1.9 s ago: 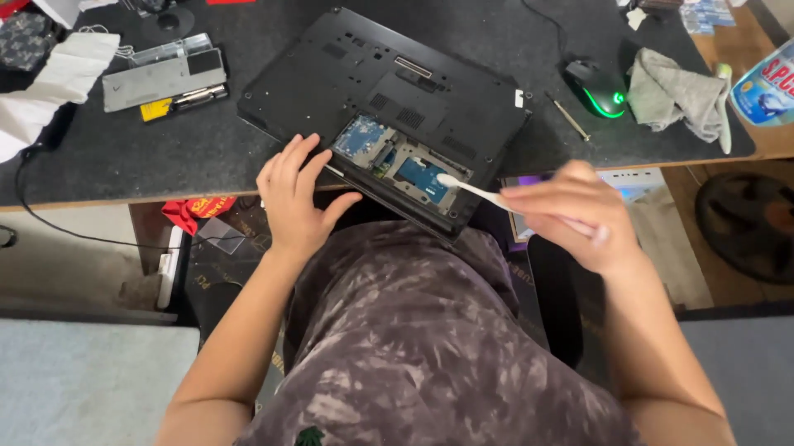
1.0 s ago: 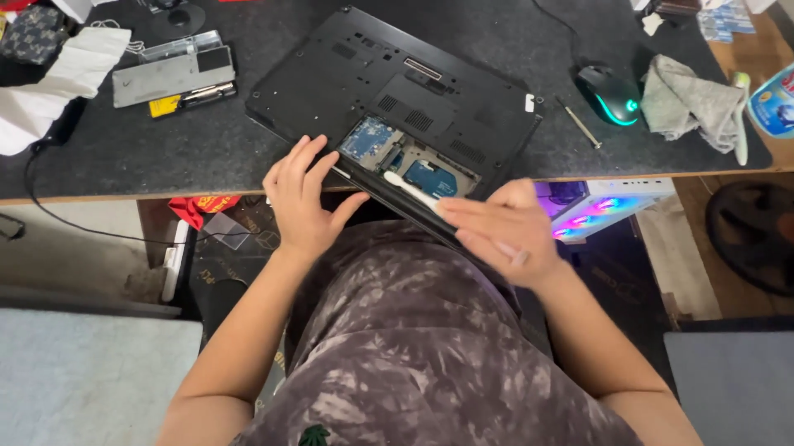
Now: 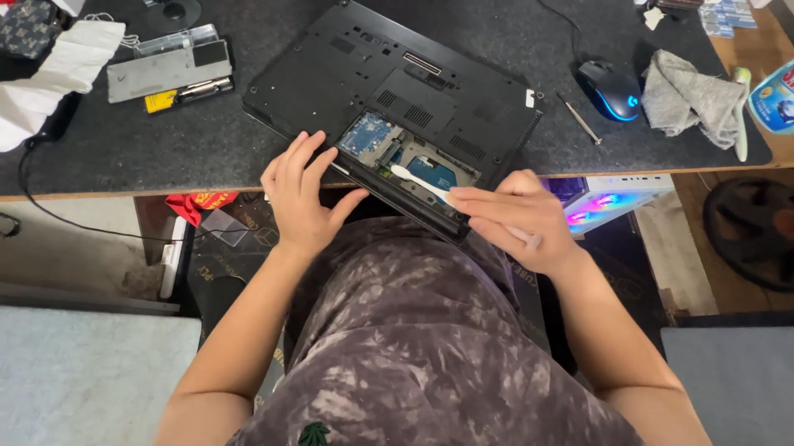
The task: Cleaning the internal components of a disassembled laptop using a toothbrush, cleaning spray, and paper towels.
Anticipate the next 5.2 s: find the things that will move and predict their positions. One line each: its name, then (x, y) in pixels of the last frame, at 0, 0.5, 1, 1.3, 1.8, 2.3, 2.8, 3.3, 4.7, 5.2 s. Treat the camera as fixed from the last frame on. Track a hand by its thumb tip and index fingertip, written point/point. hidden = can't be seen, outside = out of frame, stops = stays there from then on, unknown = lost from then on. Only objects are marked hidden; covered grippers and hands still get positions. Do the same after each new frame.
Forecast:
pink and white toothbrush: (459, 203) (494, 204) (481, 193) (492, 191) (519, 208) (506, 194) (531, 161) (538, 164) (546, 142) (543, 153)
left hand: (369, 187)/(334, 150) (370, 188)/(334, 149) (369, 184)/(335, 149) (371, 186)/(339, 152) (368, 185)/(339, 152) (323, 168)/(284, 109) (344, 196)/(309, 164) (344, 195)/(311, 166) unknown
right hand: (472, 212)/(460, 201) (499, 215)/(488, 207) (495, 207)/(484, 200) (510, 201)/(497, 196) (533, 226)/(519, 214) (515, 208)/(500, 196) (538, 180)/(528, 170) (543, 180)/(532, 172) (549, 155)/(544, 142) (549, 160)/(544, 143)

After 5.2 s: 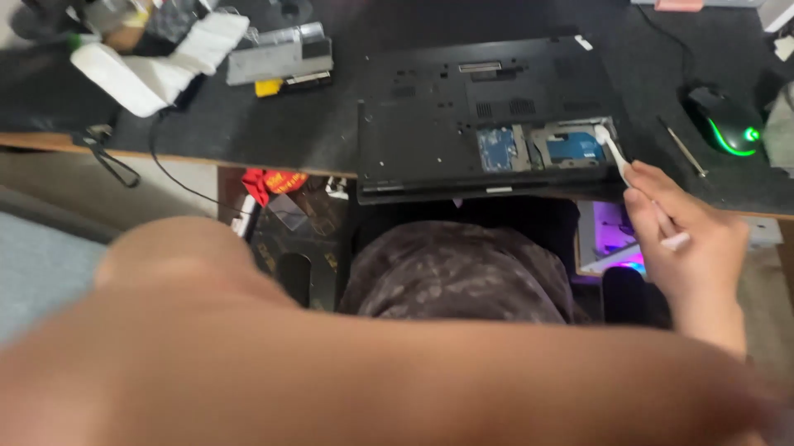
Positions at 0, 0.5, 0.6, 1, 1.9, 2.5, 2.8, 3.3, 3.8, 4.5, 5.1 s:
pink and white toothbrush: (635, 183) (635, 190) (629, 187) (633, 183) (609, 136) (544, 121) stops
white paper towel: (189, 57) (189, 57) (189, 57) (158, 82) (134, 41) (434, 181) (476, 215) (433, 244) (450, 259) (456, 248) (456, 249)
right hand: (639, 192)/(636, 173) (640, 196)/(639, 179) (634, 195)/(631, 177) (636, 188)/(633, 171) (586, 155)/(601, 144) (558, 215)/(478, 175) (541, 208)/(505, 198) (459, 257)/(446, 212) (447, 247)/(464, 202) (493, 243)/(480, 225) (512, 248)/(474, 249)

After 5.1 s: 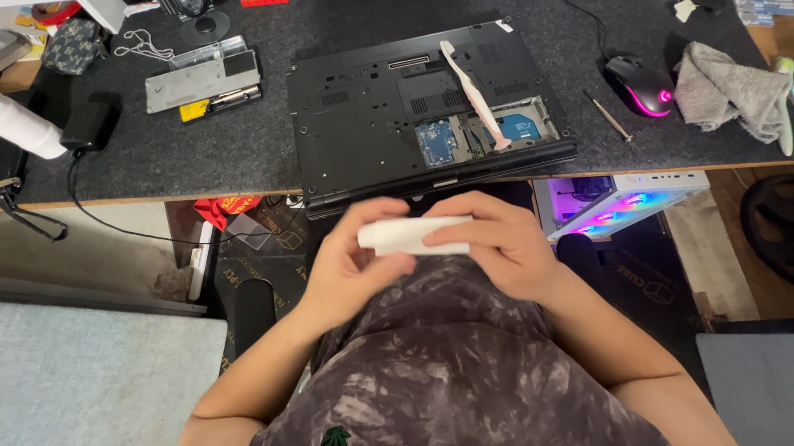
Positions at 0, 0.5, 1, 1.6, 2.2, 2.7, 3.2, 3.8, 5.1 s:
white paper towel: (414, 235) (438, 256) (426, 210) (417, 200) (453, 240) (468, 174) (476, 168) (452, 140) (456, 171)
left hand: (391, 247)/(400, 206) (443, 282)/(423, 219) (388, 201)/(416, 208) (401, 206)/(406, 201) (442, 222)/(414, 127) (435, 195)/(420, 189) (446, 212)/(455, 190) (443, 186)/(428, 178) (426, 185)/(397, 214)
right hand: (465, 227)/(429, 233) (452, 252)/(439, 224) (443, 223)/(439, 186) (434, 211)/(458, 182) (475, 197)/(475, 196) (480, 104)/(461, 87) (458, 100)/(434, 71) (454, 86)/(445, 50) (434, 104)/(420, 67)

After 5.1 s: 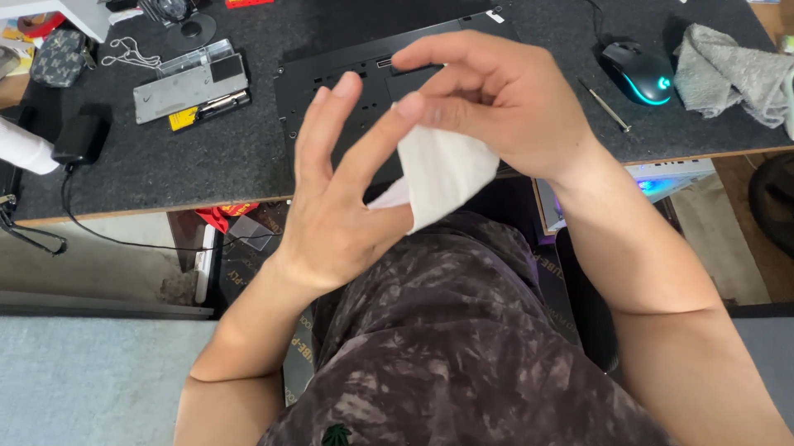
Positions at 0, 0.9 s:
white paper towel: (442, 171) (416, 144)
left hand: (411, 187)/(384, 218) (378, 157)/(369, 133)
right hand: (415, 103)/(399, 65) (431, 133)/(431, 71)

